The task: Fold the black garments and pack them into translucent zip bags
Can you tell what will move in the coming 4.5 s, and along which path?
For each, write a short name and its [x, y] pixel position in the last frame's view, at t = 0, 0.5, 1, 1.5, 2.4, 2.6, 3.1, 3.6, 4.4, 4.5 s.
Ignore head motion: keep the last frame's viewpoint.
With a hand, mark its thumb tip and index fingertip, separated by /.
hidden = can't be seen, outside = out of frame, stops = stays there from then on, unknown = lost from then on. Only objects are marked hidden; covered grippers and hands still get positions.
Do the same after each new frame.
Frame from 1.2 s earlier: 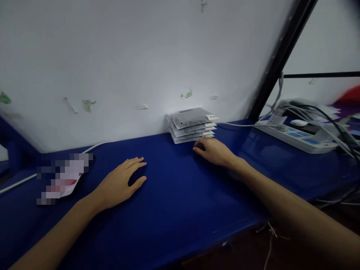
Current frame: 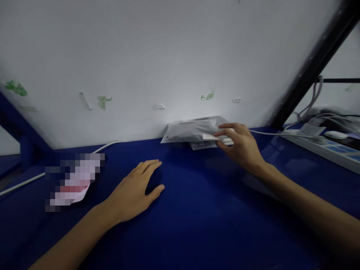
translucent zip bag: [191, 131] [170, 175] [193, 216] [198, 219] [161, 183] [161, 183] [178, 197] [198, 211] [170, 203] [169, 206]
black garment: hidden [174, 175] [194, 214] [200, 217] [165, 182] [165, 182] [180, 195] [197, 207] [217, 172] [218, 172]
left hand: [163, 185]/[163, 163] [166, 178]/[169, 167] [208, 221]/[198, 184] [213, 218]/[197, 178] [171, 175]/[157, 159] [172, 175]/[156, 158] [187, 190]/[174, 163] [199, 203]/[190, 169] [168, 192]/[181, 175] [165, 195]/[185, 180]
right hand: [218, 139]/[215, 136] [189, 197]/[186, 190] [193, 159]/[194, 166] [193, 161]/[196, 168] [200, 164]/[202, 164] [205, 160]/[206, 157] [193, 171]/[190, 168] [193, 176]/[195, 175] [218, 154]/[217, 151] [216, 150]/[215, 147]

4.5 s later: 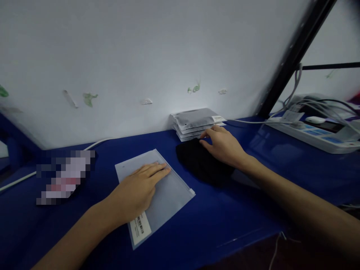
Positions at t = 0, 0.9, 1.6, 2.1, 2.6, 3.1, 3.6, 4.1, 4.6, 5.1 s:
translucent zip bag: [154, 194] [100, 190] stops
black garment: [204, 161] [187, 154] [184, 155] [182, 154] [181, 158] [184, 159] [182, 158] [183, 158] [180, 157] [189, 152]
left hand: [152, 185]/[171, 170] [178, 200]/[181, 181] [178, 192]/[183, 179] [153, 169]/[146, 179] [152, 167]/[150, 173] [150, 165]/[148, 171] [150, 167]/[148, 170] [150, 167]/[147, 170] [143, 154]/[143, 156] [138, 146]/[135, 146]
right hand: [202, 141]/[201, 138] [180, 169]/[178, 165] [183, 163]/[183, 164] [216, 131]/[213, 126] [224, 148]/[220, 148] [228, 147]/[223, 147] [222, 151]/[220, 152] [226, 147]/[224, 150] [218, 138]/[216, 139] [237, 129]/[234, 129]

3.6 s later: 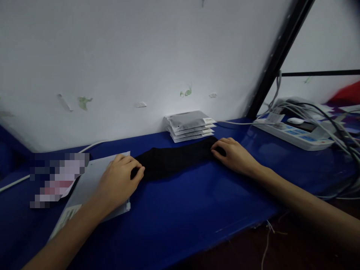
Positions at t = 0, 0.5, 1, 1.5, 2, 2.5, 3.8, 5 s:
black garment: [175, 159] [176, 158] [174, 158] [182, 153] [187, 174] [187, 173] [193, 189] [190, 187]
left hand: [144, 167]/[143, 171] [144, 168]/[142, 171] [138, 156]/[138, 157] [132, 148]/[130, 148] [138, 218]/[144, 204] [136, 222]/[140, 204] [171, 180]/[170, 181] [164, 164]/[162, 159]
right hand: [213, 152]/[211, 152] [216, 148]/[215, 150] [209, 139]/[208, 140] [225, 131]/[223, 131] [252, 176]/[243, 174] [248, 180]/[245, 177] [228, 162]/[221, 161] [210, 152]/[204, 149]

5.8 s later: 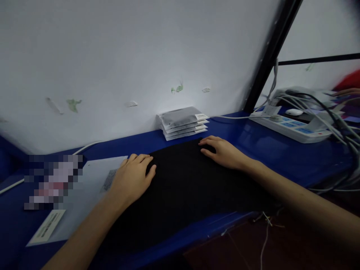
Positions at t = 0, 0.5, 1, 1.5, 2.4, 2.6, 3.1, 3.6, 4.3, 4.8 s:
black garment: [181, 189] [182, 187] [180, 186] [178, 179] [184, 184] [184, 184] [185, 185] [185, 184] [184, 185] [176, 188]
left hand: [154, 164]/[154, 158] [154, 166]/[153, 159] [151, 154]/[150, 152] [149, 150]/[148, 151] [155, 180]/[158, 173] [155, 187]/[159, 177] [157, 187]/[157, 168] [158, 189]/[158, 169] [160, 192]/[158, 169] [112, 249]/[123, 228]
right hand: [202, 150]/[198, 147] [203, 150]/[198, 146] [203, 140]/[199, 137] [202, 138]/[201, 137] [225, 159]/[213, 155] [224, 162]/[213, 157] [224, 166]/[213, 155] [223, 166]/[213, 157] [223, 165]/[213, 157] [263, 212]/[248, 197]

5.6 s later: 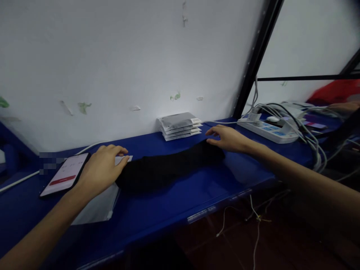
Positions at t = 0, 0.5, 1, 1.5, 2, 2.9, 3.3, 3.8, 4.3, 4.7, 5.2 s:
translucent zip bag: [98, 191] [98, 191] [98, 191] [98, 191] [98, 191] [98, 191] [98, 191] [98, 191] [130, 163] [138, 159] [132, 158]
black garment: [172, 167] [174, 167] [174, 167] [170, 165] [173, 166] [156, 172] [162, 177] [196, 174] [198, 176] [200, 190] [155, 174]
left hand: [130, 154]/[129, 153] [151, 170]/[151, 165] [152, 170]/[151, 165] [181, 186]/[181, 176] [197, 198]/[190, 182] [204, 208]/[194, 189] [212, 221]/[200, 204] [134, 186]/[129, 182] [141, 171]/[143, 172] [146, 164]/[147, 166] [141, 166]/[143, 167]
right hand: [208, 138]/[206, 136] [202, 152]/[198, 149] [203, 153]/[198, 149] [206, 147]/[206, 148] [208, 145]/[209, 142] [144, 144]/[143, 141] [158, 165]/[149, 157] [191, 158]/[184, 153] [196, 158]/[192, 160] [191, 165]/[184, 162] [152, 157]/[146, 156]

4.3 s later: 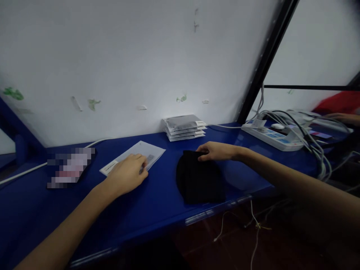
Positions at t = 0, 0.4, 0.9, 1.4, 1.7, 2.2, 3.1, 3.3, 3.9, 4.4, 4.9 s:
translucent zip bag: [135, 160] [143, 157] [137, 155] [142, 154] [142, 153] [145, 151] [148, 150] [148, 150] [148, 150] [149, 151] [153, 150]
black garment: [200, 178] [203, 191] [159, 172] [160, 178] [161, 181] [158, 173] [157, 163] [157, 156] [149, 159] [150, 159] [156, 157]
left hand: [146, 169]/[147, 169] [151, 162]/[151, 165] [145, 164]/[147, 164] [144, 153]/[144, 155] [147, 155]/[149, 157] [144, 160]/[148, 157] [145, 164]/[145, 165] [147, 166]/[149, 166] [145, 166]/[137, 156] [132, 163]/[137, 157] [141, 169]/[144, 163]
right hand: [200, 160]/[196, 161] [194, 166]/[188, 163] [157, 155]/[152, 154] [153, 166]/[148, 165] [149, 169]/[150, 167] [150, 163]/[151, 161] [162, 178]/[151, 169] [156, 166]/[149, 164] [160, 159]/[157, 147] [169, 153]/[165, 152] [174, 148]/[172, 149]

